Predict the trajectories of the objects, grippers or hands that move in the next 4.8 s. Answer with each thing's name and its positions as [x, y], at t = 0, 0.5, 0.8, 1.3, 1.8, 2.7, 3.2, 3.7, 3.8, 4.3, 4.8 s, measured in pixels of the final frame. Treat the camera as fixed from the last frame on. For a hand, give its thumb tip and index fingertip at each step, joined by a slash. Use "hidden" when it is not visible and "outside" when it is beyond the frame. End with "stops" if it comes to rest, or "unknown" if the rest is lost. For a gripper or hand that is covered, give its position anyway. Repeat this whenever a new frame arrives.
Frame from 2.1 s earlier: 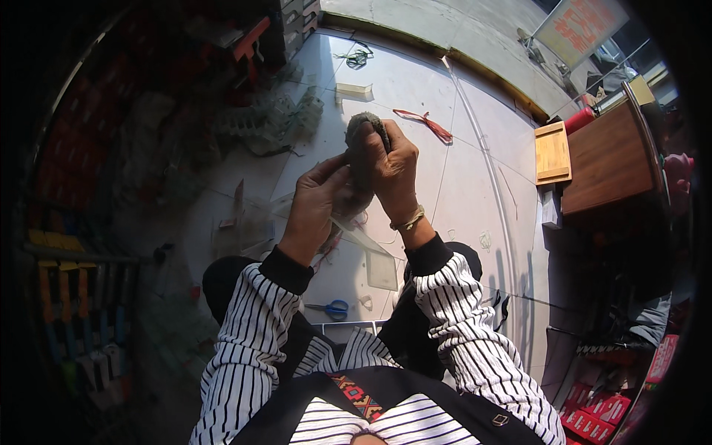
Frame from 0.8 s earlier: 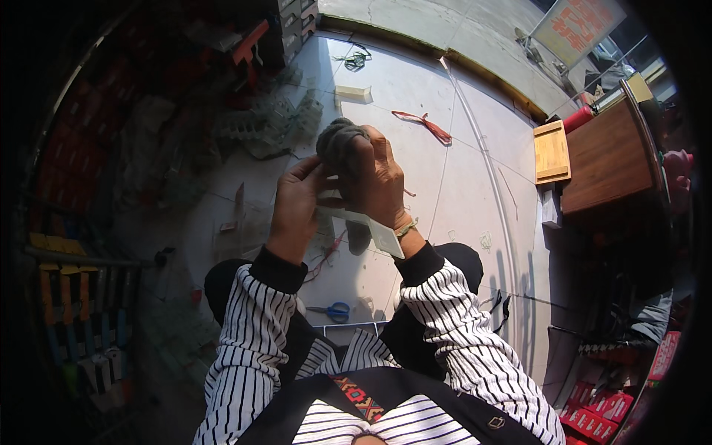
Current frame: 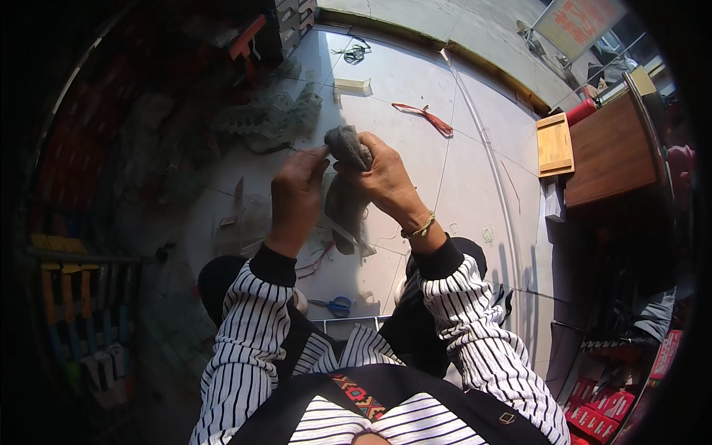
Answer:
gray cleaning rag: [347, 167] [410, 136] [364, 176] [337, 168] [399, 130] [319, 159] [346, 146] [310, 169] [316, 160] [329, 158] [368, 172]
clear plastic display stand: [339, 228] [330, 225] [333, 227] [332, 236] [356, 177] [308, 166] [343, 190] [309, 149] [310, 152] [302, 148] [344, 170]
left hand: [323, 162]/[331, 145] [327, 165]/[337, 148] [333, 168]/[344, 149] [335, 172]/[328, 153] [329, 157]/[356, 160] [289, 153]/[313, 148] [341, 167]/[346, 157] [271, 143]/[307, 139] [280, 145]/[315, 140] [267, 137]/[312, 131] [355, 165]/[369, 167]
right hand: [334, 166]/[344, 148] [454, 104]/[416, 100] [348, 164]/[357, 158] [329, 172]/[338, 145] [393, 127]/[403, 117] [325, 183]/[324, 163] [351, 149]/[349, 133] [324, 190]/[315, 177] [331, 183]/[320, 167] [330, 168]/[331, 155] [373, 122]/[372, 125]

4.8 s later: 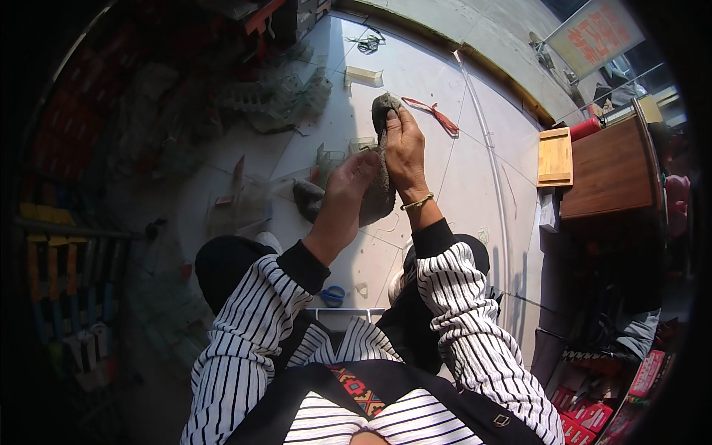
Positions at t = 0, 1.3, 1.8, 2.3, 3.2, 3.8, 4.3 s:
gray cleaning rag: [379, 161] [339, 186] [324, 184] [340, 162] [379, 144] [325, 153] [329, 176]
clear plastic display stand: [358, 156] [351, 119] [324, 130] [295, 138] [302, 144] [296, 134] [322, 142]
left hand: [372, 152]/[382, 155] [341, 123]/[308, 88] [345, 126]/[338, 118] [282, 113]/[312, 111] [220, 115]/[233, 122] [285, 126]/[310, 123] [313, 125]/[333, 134]
right hand: [391, 112]/[388, 115] [324, 179]/[324, 149] [318, 187]/[325, 150] [333, 158]/[341, 135] [402, 109]/[413, 105] [313, 221]/[325, 145] [317, 218]/[327, 168]

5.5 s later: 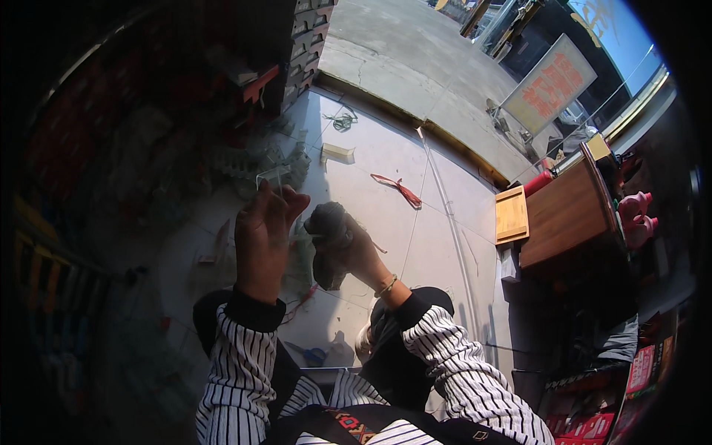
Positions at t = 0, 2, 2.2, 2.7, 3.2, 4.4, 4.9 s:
gray cleaning rag: [328, 236] [463, 263] [477, 269] [477, 274] [474, 275] [478, 276] [466, 252]
stack of clear plastic stands: hidden [309, 243] [290, 236] [253, 221] [258, 213] stops
clear plastic display stand: [332, 219] [332, 219] [332, 219] [332, 219] [319, 215] [338, 203] [350, 280]
long red string scrap: [360, 239] [360, 239] [360, 239] [360, 239] [360, 239] [366, 210] [362, 194]
twisted red string scrap: [300, 300] [300, 300] [300, 300] [300, 300] [300, 300] [346, 192] [341, 186]
left hand: [257, 184]/[281, 203] [318, 297]/[315, 294] [300, 271]/[299, 266] [256, 235]/[253, 231] [306, 237]/[303, 234] [321, 219]/[321, 215] [329, 286]/[329, 285]
right hand: [319, 244]/[325, 220] [502, 245]/[493, 238] [514, 258]/[500, 249] [514, 262]/[503, 256] [513, 264]/[505, 256] [527, 282]/[505, 263] [501, 256]/[484, 248]

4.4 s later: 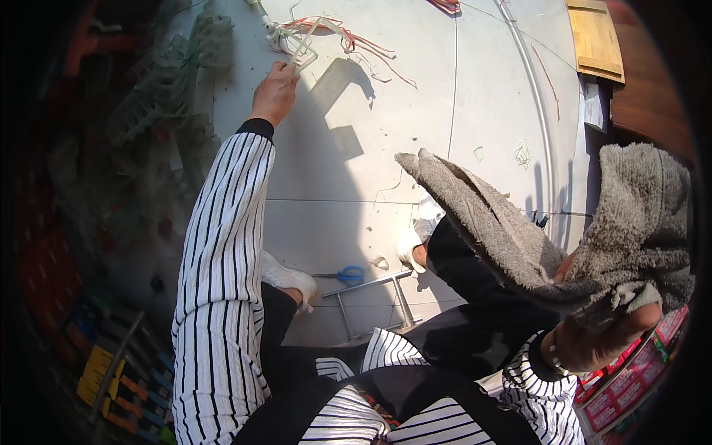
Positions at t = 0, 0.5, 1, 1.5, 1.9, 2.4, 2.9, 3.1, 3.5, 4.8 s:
gray cleaning rag: [595, 245] [600, 233] [594, 221] [584, 220] [581, 220] [544, 202] [388, 227] hidden outside [283, 251]
clear plastic display stand: [311, 42] [373, 157] [255, 76] [250, 77] [250, 77] [244, 85] hidden hidden hidden [259, 181]
clear plastic piece: hidden hidden hidden [285, 154] [291, 171] stops
long red string scrap: [362, 42] [347, 20] stops
twisted red string scrap: [311, 27] [294, 23] [294, 23] [294, 23] [294, 23] [294, 23] hidden hidden hidden hidden
left hand: [295, 77]/[294, 70] [346, 170]/[347, 164] [262, 114]/[255, 108] [308, 164]/[301, 160] [283, 131]/[274, 140] [249, 102]/[248, 106] [369, 277]/[423, 156] outside/[417, 410] unknown
right hand: [645, 332]/[643, 268] [646, 308]/[633, 260] [636, 299]/[624, 239] [633, 305]/[624, 236] [617, 326]/[632, 212] [541, 333]/[563, 165] [307, 341]/[485, 97] unknown

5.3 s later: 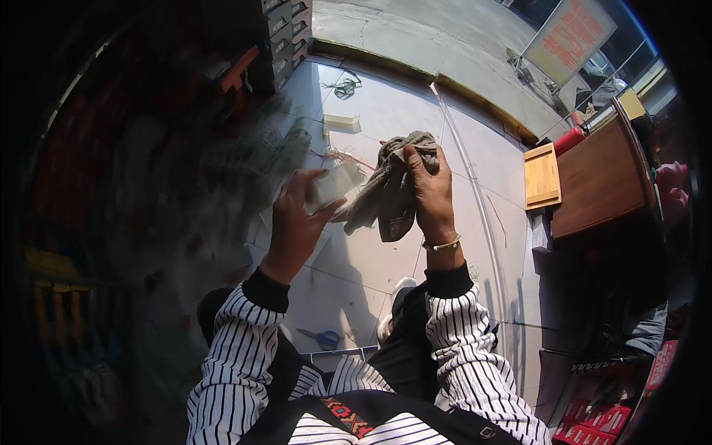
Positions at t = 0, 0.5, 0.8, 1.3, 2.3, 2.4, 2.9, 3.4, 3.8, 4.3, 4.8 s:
gray cleaning rag: [392, 180] [381, 210] [392, 173] [371, 206] [360, 206] [373, 197] [354, 178] [348, 221] [344, 186] [349, 204] [364, 241]
clear plastic display stand: [334, 185] [357, 197] [343, 189] [342, 207] [296, 173] [308, 178] [330, 202] [301, 175] [327, 205] [334, 193] [331, 202]
left hand: [340, 201]/[323, 173] [360, 221]/[339, 183] [349, 215]/[327, 174] [355, 228]/[348, 186] [312, 188]/[298, 155] [316, 195]/[306, 161] [333, 220]/[339, 184] [313, 194]/[299, 159] [338, 219]/[339, 185] [336, 211]/[334, 170] [338, 228]/[337, 194]
right hand: [409, 147]/[407, 144] [402, 150]/[398, 150] [429, 152]/[397, 143] [365, 175]/[357, 170] [345, 204]/[355, 190] [359, 185]/[370, 165] [349, 198]/[351, 178] [346, 218]/[348, 210] [344, 187]/[354, 174] [367, 185]/[351, 167] [363, 176]/[340, 196]

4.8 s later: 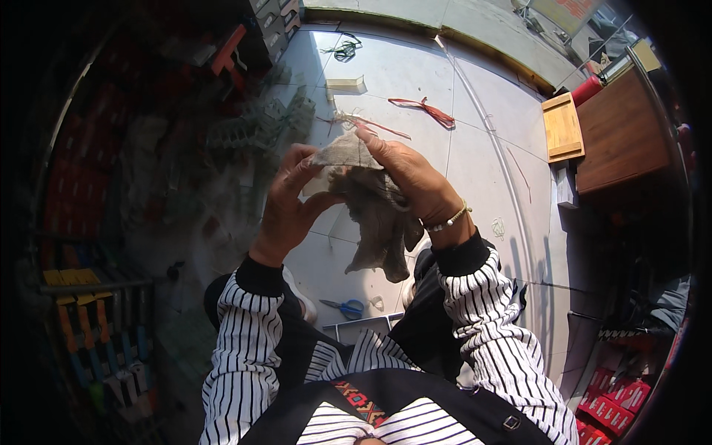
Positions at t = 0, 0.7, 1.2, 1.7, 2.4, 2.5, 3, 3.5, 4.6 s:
gray cleaning rag: [373, 206] [418, 140] [351, 166] [354, 155] [348, 180] [346, 180] [371, 149] [323, 191] [348, 170]
clear plastic display stand: [334, 167] [328, 159] [335, 138] [350, 110] [363, 119] [360, 120] [381, 108] [355, 150] [327, 140]
left hand: [344, 194]/[337, 158] [342, 184]/[326, 132] [345, 178]/[324, 122] [335, 164]/[333, 166] [345, 185]/[285, 110] [344, 182]/[297, 111] [278, 137]/[291, 127] [294, 135]/[307, 134] [311, 146]/[307, 136]
right hand: [362, 135]/[342, 159] [470, 107]/[445, 92] [369, 141]/[348, 131] [391, 123]/[361, 122] [350, 179]/[334, 148] [344, 183]/[331, 145] [377, 130]/[364, 119] [319, 185]/[313, 172] [320, 188]/[322, 164]

